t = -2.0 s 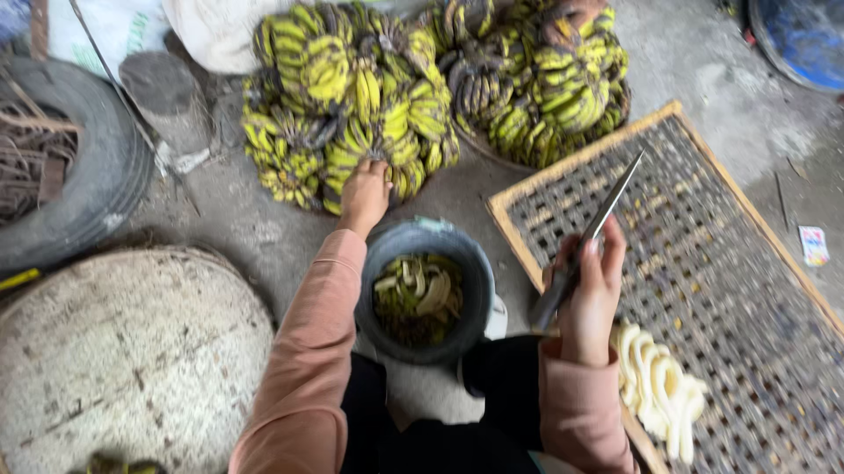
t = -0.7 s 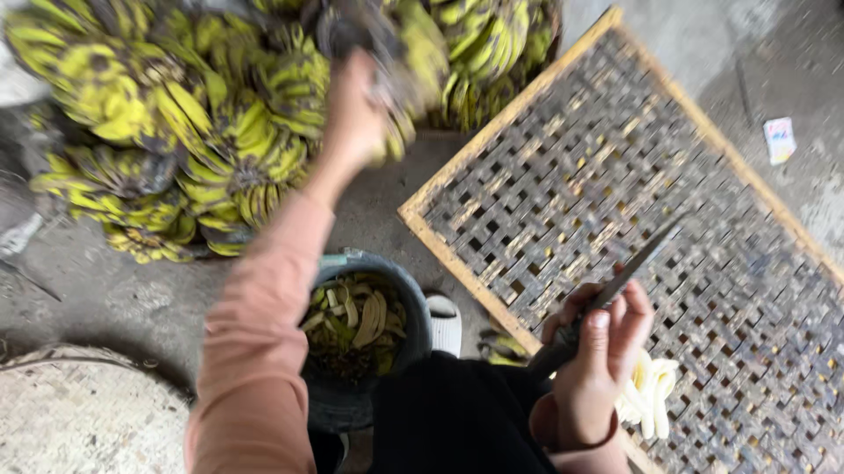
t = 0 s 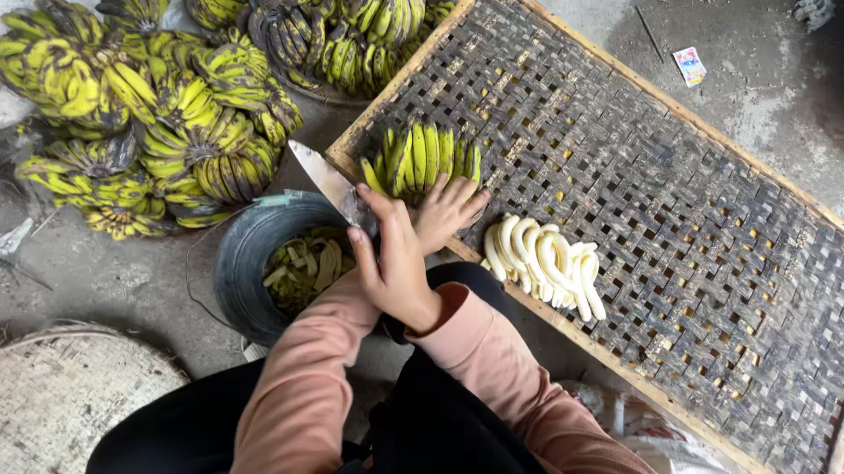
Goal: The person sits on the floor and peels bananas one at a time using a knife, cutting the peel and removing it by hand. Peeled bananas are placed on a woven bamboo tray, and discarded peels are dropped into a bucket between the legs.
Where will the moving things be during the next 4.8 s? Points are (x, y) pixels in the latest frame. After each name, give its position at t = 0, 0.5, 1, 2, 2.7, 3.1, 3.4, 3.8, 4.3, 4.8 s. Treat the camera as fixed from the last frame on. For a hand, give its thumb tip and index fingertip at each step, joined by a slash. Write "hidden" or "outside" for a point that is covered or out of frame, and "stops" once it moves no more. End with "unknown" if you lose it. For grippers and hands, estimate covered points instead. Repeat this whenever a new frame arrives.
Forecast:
kitchen knife: (343, 198) (399, 135) (336, 186) (241, 263) (263, 256) (295, 261) (318, 238) (477, 156) (461, 150) (274, 222)
blackened banana: hidden (382, 147) (328, 213) (271, 248) (266, 242) (229, 247) hidden hidden hidden hidden
single banana: hidden hidden hidden hidden hidden hidden hidden (382, 166) (354, 187) (265, 221)
left hand: (469, 214)/(484, 190) (385, 151)/(414, 138) (327, 215)/(331, 208) (267, 268)/(250, 255) (263, 261)/(246, 248) (210, 254)/(216, 237) (248, 242)/(205, 249) (403, 162)/(402, 184) (379, 162)/(375, 159) (287, 226)/(254, 216)
right hand: (354, 226)/(364, 185) (407, 182)/(419, 148) (373, 217)/(380, 168) (271, 277)/(267, 228) (258, 251)/(261, 237) (289, 222)/(272, 254) (321, 195)/(302, 235) (501, 122)/(474, 131) (478, 120)/(454, 123) (299, 239)/(284, 186)

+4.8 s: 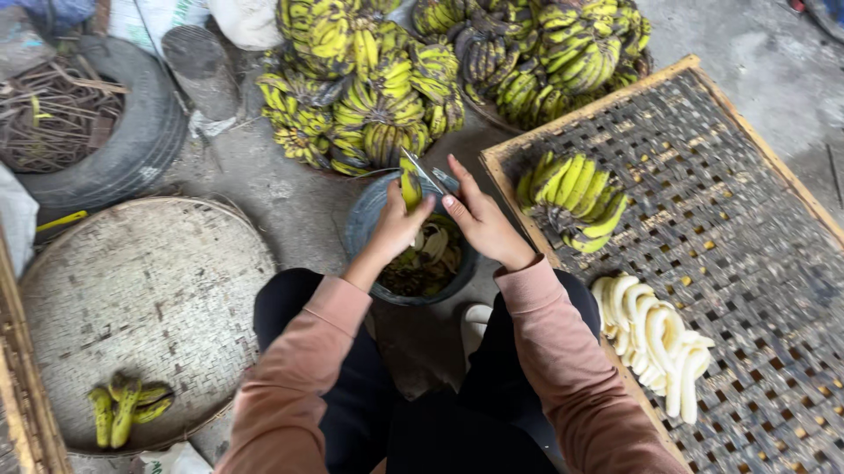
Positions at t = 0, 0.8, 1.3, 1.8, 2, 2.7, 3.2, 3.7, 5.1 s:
kitchen knife: (433, 180) (395, 183) (437, 189) (440, 233) (437, 241) (446, 184) (453, 168) (469, 189) (366, 225)
single banana: (410, 184) (369, 182) (391, 191) (350, 183) (330, 179) (402, 185) (427, 210) (419, 201) (375, 204)
left hand: (426, 195)/(403, 177) (386, 198)/(394, 171) (401, 202)/(403, 175) (334, 180)/(332, 162) (307, 180)/(315, 163) (379, 191)/(390, 181) (403, 193)/(411, 189) (393, 186)/(402, 184) (341, 170)/(360, 162)
right hand: (445, 203)/(453, 156) (404, 205)/(414, 172) (448, 170)/(428, 198) (436, 200)/(426, 222) (431, 200)/(426, 220) (423, 184)/(420, 193) (430, 182)/(435, 182) (445, 181)/(445, 183) (386, 242)/(377, 205)

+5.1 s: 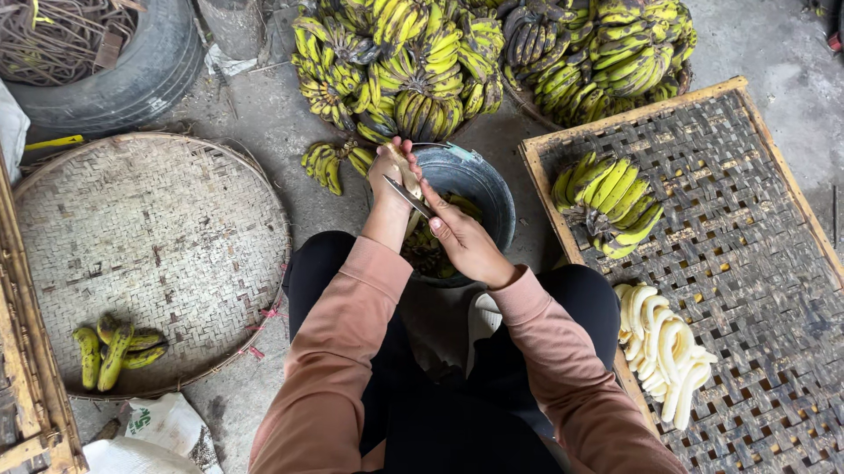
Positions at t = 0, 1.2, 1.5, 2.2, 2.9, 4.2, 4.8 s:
kitchen knife: (411, 200) (446, 158) (540, 210) outside (768, 351) (677, 326) (547, 375)
single banana: (406, 178) (450, 195) (482, 204) (649, 320) hidden hidden hidden
single banana: hidden hidden hidden hidden hidden (533, 196) (451, 201)
blue-grey plastic bucket: (444, 215) (444, 215) (444, 215) (444, 215) (473, 265) (504, 291) (504, 291)
left hand: (377, 137)/(398, 131) (435, 149)/(457, 149) (479, 158)/(512, 159) (694, 313)/(661, 274) (509, 325)/(505, 322) (539, 208)/(543, 190) (467, 188)/(464, 188)
right hand: (431, 222)/(425, 182) (458, 199)/(468, 158) (496, 213)/(517, 171) (807, 393)/outside (737, 359)/(817, 374) (648, 326)/(671, 320) (528, 373)/(537, 382)

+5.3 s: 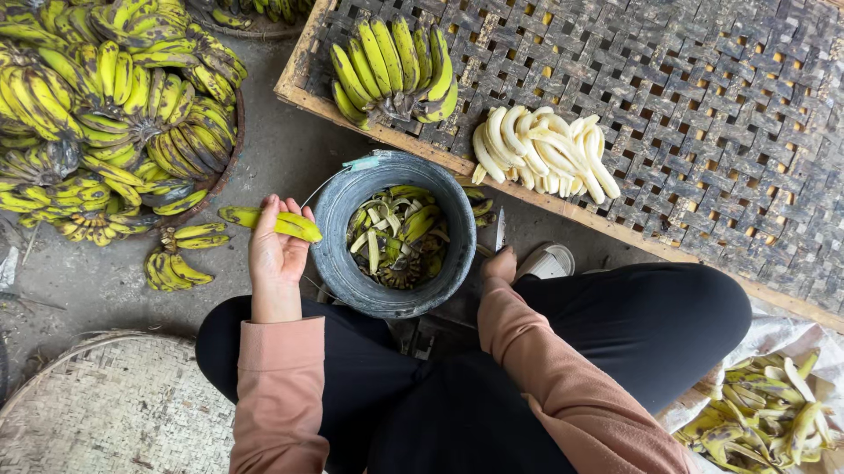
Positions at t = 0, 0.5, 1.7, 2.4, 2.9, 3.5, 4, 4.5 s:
kitchen knife: (500, 237) (490, 236) (606, 126) (399, 216) (383, 229) (408, 198) (392, 164) (432, 176)
single banana: (270, 221) (281, 215) (333, 206) (361, 216) (348, 215) (335, 210) (348, 184) (297, 193)
left hand: (273, 199)/(270, 202) (283, 192)/(279, 196) (327, 198)/(327, 181) (376, 224)/(377, 200) (360, 226)/(362, 204) (332, 216)/(315, 188) (364, 198)/(349, 172) (277, 201)/(280, 178)
right hand: (495, 254)/(502, 245) (487, 250)/(494, 245) (584, 110)/(610, 97) (413, 237)/(417, 185) (398, 252)/(390, 204) (414, 177)/(396, 194) (363, 191)/(364, 160) (413, 169)/(414, 181)

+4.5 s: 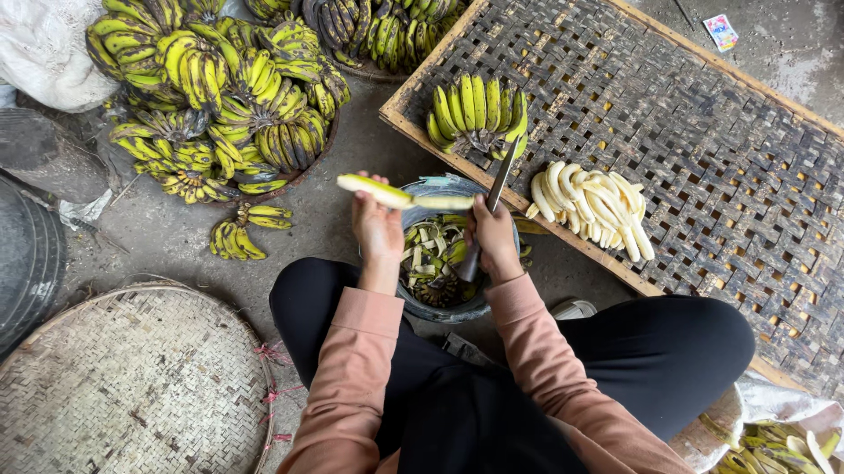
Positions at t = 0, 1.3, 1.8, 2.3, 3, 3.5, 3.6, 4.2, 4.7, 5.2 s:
kitchen knife: (491, 204) (506, 203) (463, 198) (496, 201) (420, 243) (418, 239) (419, 236) (417, 204) (549, 179) (686, 152)
single banana: (376, 191) (408, 203) (435, 195) (459, 207) (415, 217) (408, 212) (412, 213) (434, 229) (510, 201) (550, 133)
left hand: (359, 192)/(365, 175) (386, 198)/(400, 188) (436, 206)/(439, 185) (442, 223)/(441, 190) (389, 186)/(407, 174) (386, 183)/(401, 176) (389, 184)/(404, 178) (420, 197)/(427, 190) (538, 173)/(542, 170) (581, 142)/(577, 121)
right hand: (476, 195)/(473, 205) (495, 191)/(481, 196) (445, 219)/(452, 209) (468, 202)/(462, 193) (437, 262)/(428, 227) (434, 259)/(424, 227) (434, 255)/(425, 224) (440, 243)/(433, 203) (572, 187)/(579, 136) (684, 175)/(734, 137)

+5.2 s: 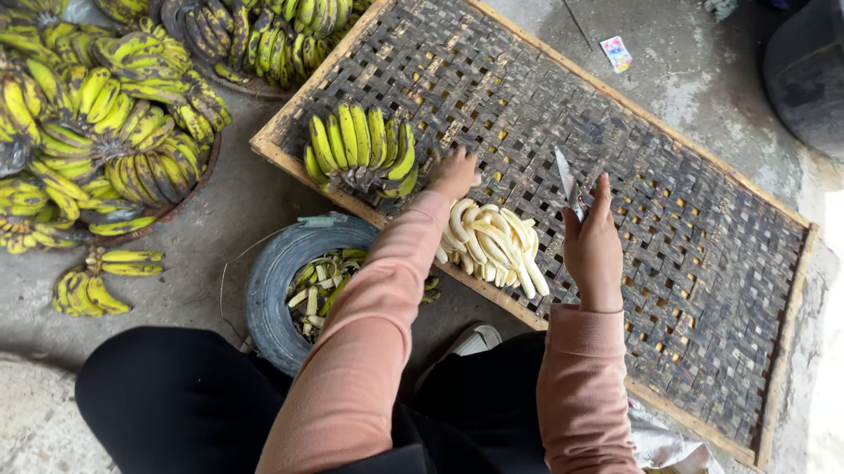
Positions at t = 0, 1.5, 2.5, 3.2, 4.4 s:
kitchen knife: (570, 188) (328, 235) (330, 256) (323, 251) (374, 189)
single banana: (448, 161) (442, 193) stops
single banana: hidden (312, 243) (296, 256) (282, 239) (319, 288)
left hand: (480, 170)/(476, 147) (327, 250)/(306, 228) (288, 257)/(292, 239) (273, 230)/(274, 225) (328, 311)/(335, 286)
right hand: (569, 211)/(611, 176) (344, 257)/(340, 220) (341, 238)/(315, 263) (293, 284)/(316, 247) (369, 207)/(370, 211)

